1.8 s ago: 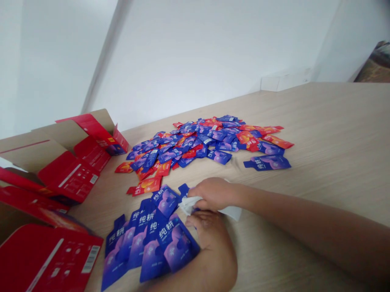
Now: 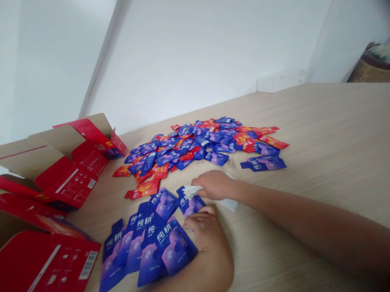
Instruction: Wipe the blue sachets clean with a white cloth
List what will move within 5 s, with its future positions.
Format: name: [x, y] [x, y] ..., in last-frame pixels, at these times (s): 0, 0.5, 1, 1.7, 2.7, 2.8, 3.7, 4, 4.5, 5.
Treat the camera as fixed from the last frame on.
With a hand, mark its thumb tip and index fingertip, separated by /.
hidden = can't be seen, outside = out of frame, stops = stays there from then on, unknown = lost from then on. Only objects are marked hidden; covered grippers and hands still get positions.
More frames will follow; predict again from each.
white cloth: [193, 191] [192, 195] [190, 201] [190, 200] [187, 204] [187, 209] [187, 209] [192, 193] [190, 200] [189, 202]
right hand: [199, 193]/[195, 187] [197, 199]/[194, 192] [195, 205]/[192, 198] [195, 206]/[192, 198] [192, 205]/[190, 201] [194, 210]/[194, 206] [192, 209]/[191, 205] [198, 196]/[195, 191] [196, 203]/[193, 198] [196, 204]/[193, 199]

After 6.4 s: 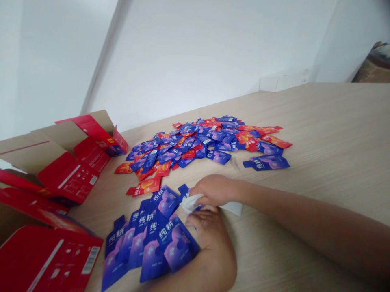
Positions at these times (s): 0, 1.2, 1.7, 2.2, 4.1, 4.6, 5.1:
white cloth: [192, 201] [194, 193] [193, 194] [192, 195] [193, 191] [189, 200] [190, 204]
left hand: [203, 217]/[199, 212] [203, 219]/[201, 213] [207, 217]/[204, 210] [212, 216]/[207, 210] [205, 218]/[204, 212] [203, 218]/[199, 214] [203, 218]/[198, 214]
right hand: [199, 203]/[197, 199] [201, 196]/[196, 191] [199, 198]/[195, 194] [198, 199]/[196, 194] [199, 195]/[196, 189] [196, 204]/[193, 199] [195, 206]/[192, 202]

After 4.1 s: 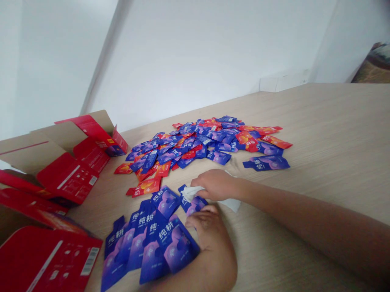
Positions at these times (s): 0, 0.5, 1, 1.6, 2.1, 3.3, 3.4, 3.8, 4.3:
white cloth: [193, 191] [189, 201] [190, 205] [191, 200] [190, 204] [190, 203] [192, 194] [186, 200] [187, 189]
left hand: [205, 218]/[204, 213] [203, 219]/[199, 214] stops
right hand: [199, 195]/[196, 190] [196, 204]/[193, 199] [195, 207]/[192, 203] [197, 203]/[195, 199] [195, 208]/[193, 203] [195, 208]/[194, 202] [197, 199]/[195, 193] [192, 205]/[189, 198] [191, 195]/[188, 187]

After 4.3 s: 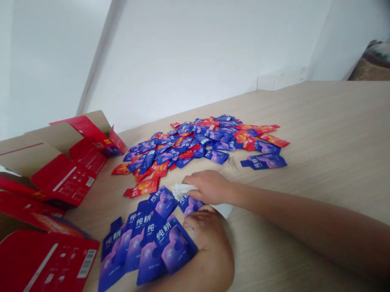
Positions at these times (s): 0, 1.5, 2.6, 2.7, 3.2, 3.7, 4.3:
white cloth: [184, 189] [185, 193] [185, 192] [184, 204] [183, 195] [187, 190] [190, 181]
right hand: [188, 195]/[186, 188] [192, 198]/[187, 192] [192, 195]/[187, 190] [191, 206]/[188, 201] [189, 201]/[187, 196] [193, 194]/[189, 188] [194, 186]/[192, 181]

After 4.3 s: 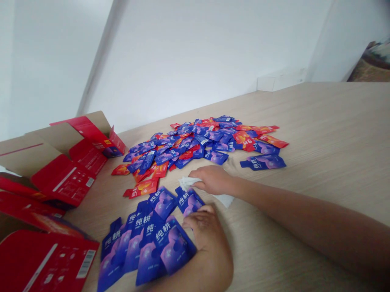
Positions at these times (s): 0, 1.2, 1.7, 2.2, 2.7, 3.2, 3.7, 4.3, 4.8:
white cloth: [190, 182] [190, 188] [192, 188] [190, 193] [189, 197] [186, 204] [184, 206] [184, 206] [184, 197]
right hand: [193, 186]/[191, 181] [194, 193]/[192, 186] [196, 192]/[194, 186] [195, 197]/[193, 191] [195, 202]/[192, 196] [192, 207]/[191, 202] [190, 209]/[186, 203] [189, 209]/[187, 204] [191, 202]/[187, 196]

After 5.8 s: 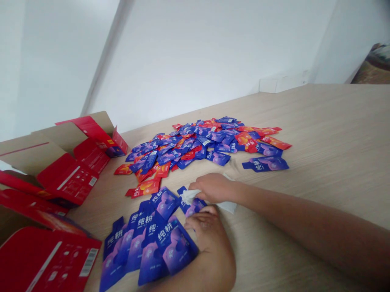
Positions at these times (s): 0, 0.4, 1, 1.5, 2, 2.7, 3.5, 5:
white cloth: [191, 195] [189, 205] [189, 203] [186, 201] [188, 192] [189, 207] [192, 195] [192, 201]
left hand: [202, 221]/[199, 214] [202, 219]/[197, 218] [201, 220]/[196, 217] [202, 220]/[197, 218] [202, 219]/[198, 216] [202, 220]/[195, 218] [202, 219]/[198, 215] [212, 217]/[205, 210]
right hand: [199, 197]/[193, 192] [195, 208]/[192, 205] [196, 207]/[193, 203] [193, 203]/[188, 198] [195, 196]/[190, 191] [195, 209]/[193, 203] [198, 199]/[195, 193] [200, 206]/[196, 202]

